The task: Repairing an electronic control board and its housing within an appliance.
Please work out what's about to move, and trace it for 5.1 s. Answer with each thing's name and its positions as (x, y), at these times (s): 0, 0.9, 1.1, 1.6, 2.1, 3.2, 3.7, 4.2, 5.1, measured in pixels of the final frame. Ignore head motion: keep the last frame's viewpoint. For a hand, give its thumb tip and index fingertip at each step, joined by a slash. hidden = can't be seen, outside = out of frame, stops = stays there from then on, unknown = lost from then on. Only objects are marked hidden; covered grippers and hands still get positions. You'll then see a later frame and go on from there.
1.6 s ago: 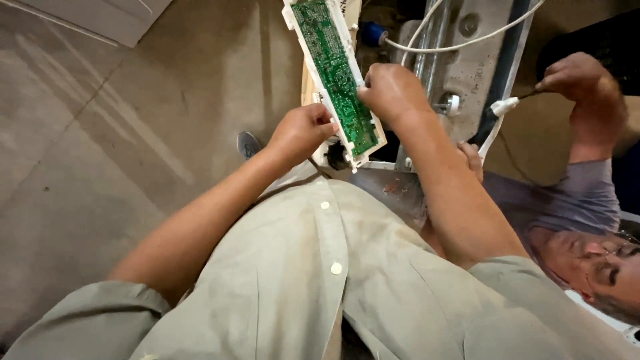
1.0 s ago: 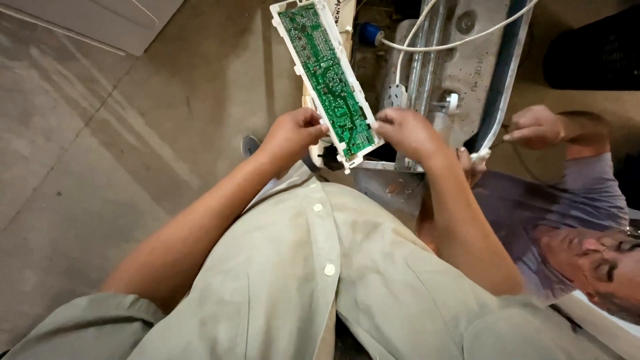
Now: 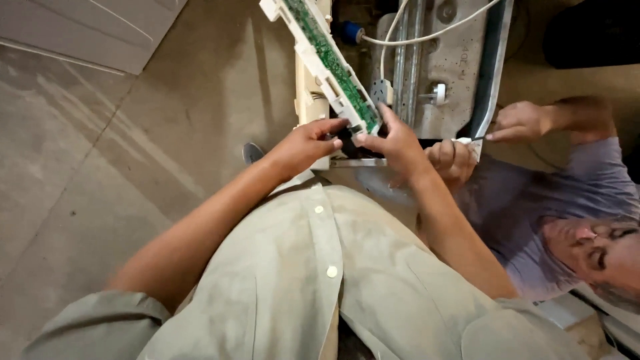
green circuit board in white plastic housing: (322, 58) (371, 58) (373, 59) (374, 62) (372, 66) (371, 57) (369, 60) (371, 58) (378, 62)
left hand: (341, 142)/(349, 123) (364, 115)/(367, 103) (370, 111)/(370, 106) (375, 108)/(367, 112) (379, 105)/(365, 106) (377, 108)/(372, 103) (378, 111)/(369, 109) (375, 109)/(361, 103) (375, 122)/(366, 113)
right hand: (354, 134)/(379, 101) (417, 105)/(391, 106) (417, 103)/(389, 104) (410, 108)/(389, 109) (398, 115)/(388, 111) (394, 118)/(385, 116) (396, 121)/(387, 107) (394, 117)/(383, 114) (411, 112)/(390, 120)

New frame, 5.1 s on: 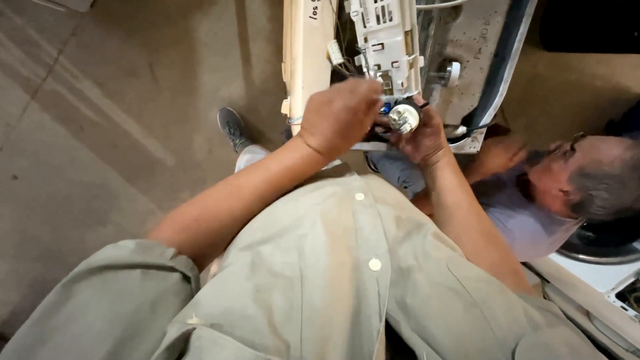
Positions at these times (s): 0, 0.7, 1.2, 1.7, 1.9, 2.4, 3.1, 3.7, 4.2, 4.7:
green circuit board in white plastic housing: (386, 30) (387, 33) (381, 42) (353, 44) (347, 45) (348, 49) (353, 54) (352, 54) (351, 56) (351, 59)
wire with blue and white connectors: (385, 107) hidden hidden hidden hidden (337, 123) stops
left hand: (379, 105)/(370, 93) (371, 107)/(375, 105) (368, 119)/(370, 118) (333, 129)/(332, 126) (329, 125)/(328, 126) (328, 135)/(328, 130) (327, 134)/(326, 129) (329, 132)/(328, 129) (325, 137)/(323, 132) (326, 134)/(320, 130)
right hand: (417, 94)/(392, 102) (406, 95)/(392, 102) (400, 104)/(389, 96) (364, 115)/(354, 89) (355, 118)/(345, 86) (349, 120)/(339, 99) (339, 121)/(338, 105) (344, 125)/(334, 102) (341, 126)/(336, 103) (335, 122)/(333, 105)

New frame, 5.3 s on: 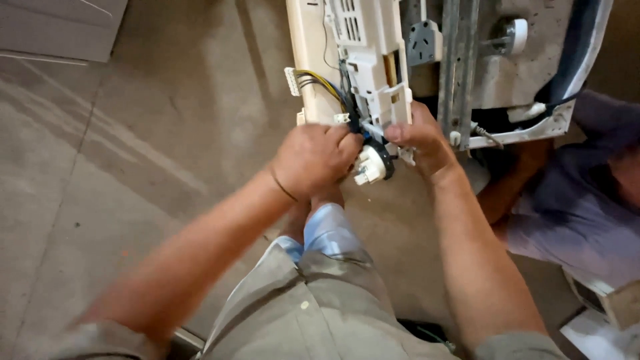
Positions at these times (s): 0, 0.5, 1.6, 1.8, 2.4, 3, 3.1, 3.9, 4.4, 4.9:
green circuit board in white plastic housing: (370, 48) (371, 41) (379, 46) (378, 41) (374, 44) (348, 20) (340, 25) (361, 46) (381, 54) (365, 15)
left hand: (354, 148)/(346, 148) (355, 148)/(345, 149) (363, 141)/(362, 140) (363, 142)/(363, 139) (361, 147)/(360, 145) (353, 168)/(354, 137) (363, 158)/(380, 118) (435, 145)/(407, 92) (438, 136)/(399, 107) (430, 82)/(404, 100)
right hand: (374, 142)/(362, 113) (374, 142)/(366, 114) (382, 137)/(365, 109) (381, 130)/(367, 106) (382, 137)/(374, 110) (373, 145)/(364, 107) (376, 145)/(363, 94) (426, 167)/(421, 159) (347, 165)/(357, 158) (362, 125)/(350, 142)

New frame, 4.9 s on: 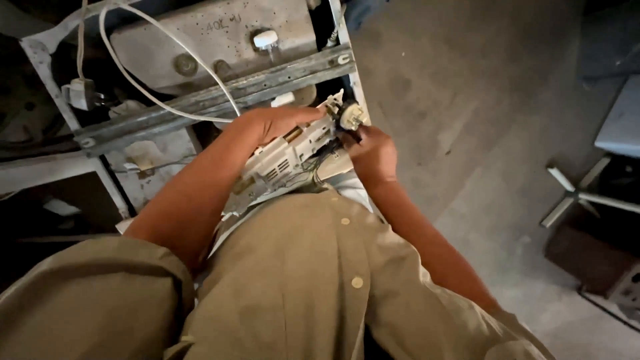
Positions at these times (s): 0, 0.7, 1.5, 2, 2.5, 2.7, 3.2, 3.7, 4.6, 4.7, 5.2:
green circuit board in white plastic housing: (282, 160) (287, 152) (287, 146) (280, 150) (260, 129) (259, 129) (253, 134) (260, 140) (263, 157) (273, 146) (263, 145)
wire with blue and white connectors: hidden hidden hidden (349, 145) (313, 137) (317, 145) (474, 102) (558, 44) (115, 183) (77, 195) hidden
left hand: (312, 120)/(319, 111) (340, 114)/(340, 128) (334, 113)/(332, 124) (330, 104)/(332, 120) (330, 61)/(315, 70) (327, 62)/(310, 68) (320, 61)/(302, 70) (333, 89)/(309, 88) (335, 99)/(323, 103) (322, 91)/(318, 103) (315, 65)/(308, 92)
right hand: (340, 137)/(353, 141) (331, 139)/(344, 148) (327, 142)/(339, 150) (349, 150)/(353, 151) (314, 145)/(324, 148) (327, 163)/(327, 154) (454, 114)/(449, 105) (543, 37)/(542, 42) (171, 84)/(176, 78) (247, 46)/(237, 26) (337, 138)/(343, 124)

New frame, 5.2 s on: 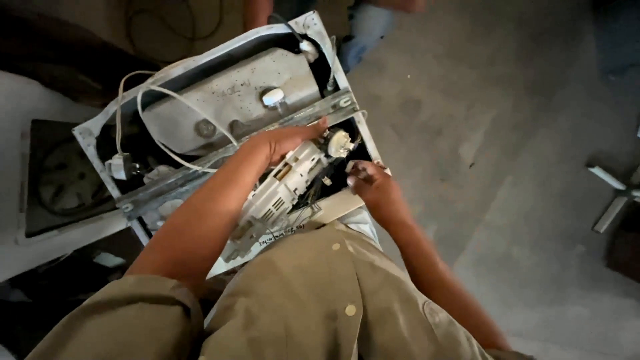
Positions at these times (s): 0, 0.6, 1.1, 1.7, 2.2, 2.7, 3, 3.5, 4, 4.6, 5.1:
green circuit board in white plastic housing: (280, 192) (288, 193) (290, 193) (284, 198) (282, 197) (300, 191) (293, 210) (301, 209) (305, 215) (298, 211) (302, 215)
left hand: (319, 115)/(317, 137) (334, 135)/(328, 139) (316, 120)/(325, 145) (319, 120)/(329, 144) (311, 119)/(312, 125) (358, 140)/(326, 133) (365, 187)/(330, 131) (312, 250)/(268, 201) (306, 260)/(257, 219) (283, 276)/(239, 237) (263, 266)/(244, 236)
right hand: (348, 180)/(353, 164) (353, 178)/(356, 165) (359, 161)/(365, 144) (356, 174)/(358, 162) (346, 194)/(342, 189) (354, 180)/(353, 145) (365, 193)/(353, 163) (369, 203)/(359, 173) (369, 183)/(361, 157) (359, 167)/(356, 152) (286, 190)/(299, 179)

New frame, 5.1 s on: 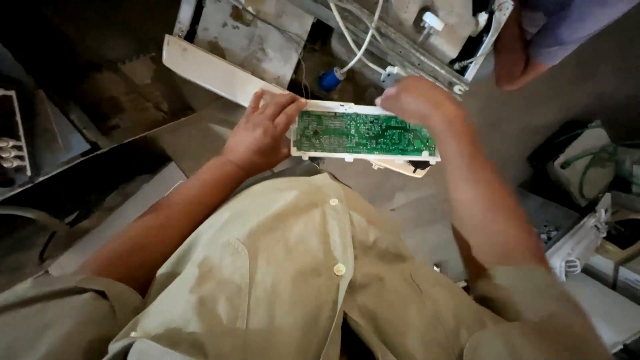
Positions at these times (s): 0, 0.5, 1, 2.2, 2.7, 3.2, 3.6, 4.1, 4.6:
green circuit board in white plastic housing: (365, 134) (365, 143) (368, 145) (373, 148) (373, 149) (370, 151) (371, 152) (373, 154) (364, 152)
left hand: (282, 140)/(304, 99) (287, 142)/(306, 113) (293, 139)/(310, 118) (322, 157)/(333, 130) (403, 128)/(394, 131) (401, 129)/(388, 130) (398, 134)/(387, 135) (405, 135)/(389, 138) (396, 127)/(395, 122)
right hand: (378, 103)/(384, 106) (374, 115)/(376, 117) (376, 109)/(376, 113) (437, 136)/(436, 123) (438, 143)/(435, 131) (437, 142)/(431, 131) (437, 145)/(432, 133) (446, 137)/(454, 144) (431, 142)/(438, 124)

